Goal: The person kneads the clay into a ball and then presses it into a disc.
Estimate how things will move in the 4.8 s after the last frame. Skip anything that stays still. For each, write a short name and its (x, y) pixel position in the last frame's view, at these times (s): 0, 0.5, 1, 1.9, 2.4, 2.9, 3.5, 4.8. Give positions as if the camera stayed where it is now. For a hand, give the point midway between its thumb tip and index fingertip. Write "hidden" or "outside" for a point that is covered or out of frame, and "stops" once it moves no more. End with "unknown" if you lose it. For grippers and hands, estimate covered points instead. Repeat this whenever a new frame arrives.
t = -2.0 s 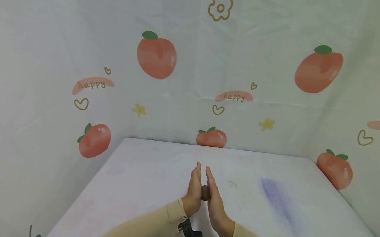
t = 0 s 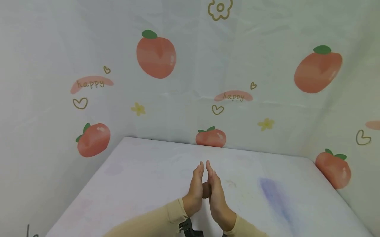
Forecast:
brown clay ball: (206, 190) (209, 195) (207, 193) (212, 200) (201, 198) (210, 197) (206, 197) (204, 195)
left hand: (199, 163) (204, 172) (199, 163) (205, 179) (193, 163) (205, 179) (201, 174) (199, 167)
right hand: (208, 166) (217, 163) (212, 166) (220, 161) (205, 178) (217, 162) (211, 166) (210, 169)

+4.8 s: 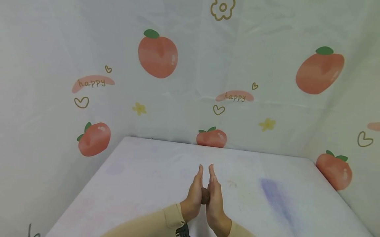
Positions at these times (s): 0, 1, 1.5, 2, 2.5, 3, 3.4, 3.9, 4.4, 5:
brown clay ball: (205, 196) (209, 192) (209, 194) (206, 198) (210, 198) (207, 196) (211, 195) (210, 200) (204, 203) (210, 199)
right hand: (212, 169) (214, 165) (213, 165) (208, 171) (217, 162) (209, 170) (216, 165) (210, 173) (205, 180) (212, 171)

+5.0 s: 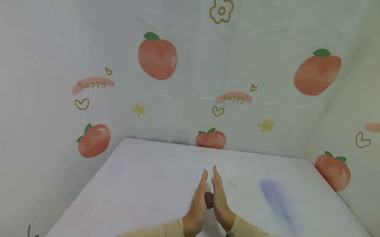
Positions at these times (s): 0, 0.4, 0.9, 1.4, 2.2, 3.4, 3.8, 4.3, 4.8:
brown clay ball: (209, 200) (203, 205) (209, 200) (208, 205) (206, 200) (211, 201) (201, 197) (210, 201) (201, 197)
left hand: (204, 175) (196, 173) (203, 177) (203, 180) (198, 173) (205, 180) (193, 164) (204, 183) (193, 163)
right hand: (211, 172) (202, 182) (212, 173) (208, 173) (210, 170) (216, 164) (207, 177) (214, 163) (204, 176)

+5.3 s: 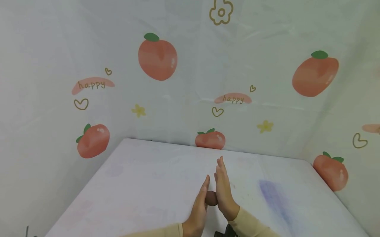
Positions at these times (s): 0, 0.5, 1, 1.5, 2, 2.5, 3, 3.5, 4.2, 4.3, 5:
brown clay ball: (211, 198) (205, 198) (212, 197) (211, 201) (207, 195) (212, 198) (206, 195) (212, 196) (211, 192) (212, 192) (203, 193)
left hand: (205, 179) (200, 170) (208, 177) (206, 179) (201, 167) (208, 180) (198, 169) (207, 178) (207, 174) (207, 174) (202, 173)
right hand: (217, 163) (208, 174) (214, 170) (213, 168) (211, 174) (217, 164) (209, 173) (218, 167) (213, 170) (213, 170) (210, 191)

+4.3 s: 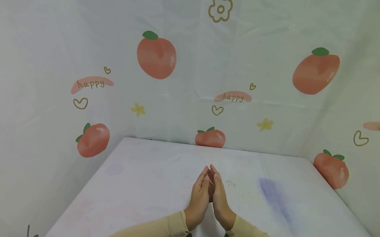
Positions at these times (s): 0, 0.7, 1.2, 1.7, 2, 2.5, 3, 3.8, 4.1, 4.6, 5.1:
brown clay ball: (211, 190) (202, 192) hidden hidden hidden hidden hidden hidden hidden hidden hidden
left hand: (206, 172) (201, 172) (203, 180) (196, 186) (196, 185) (201, 187) (203, 189) unknown
right hand: (213, 169) (209, 190) (212, 200) (210, 200) (209, 201) (208, 203) (209, 201) (213, 201) stops

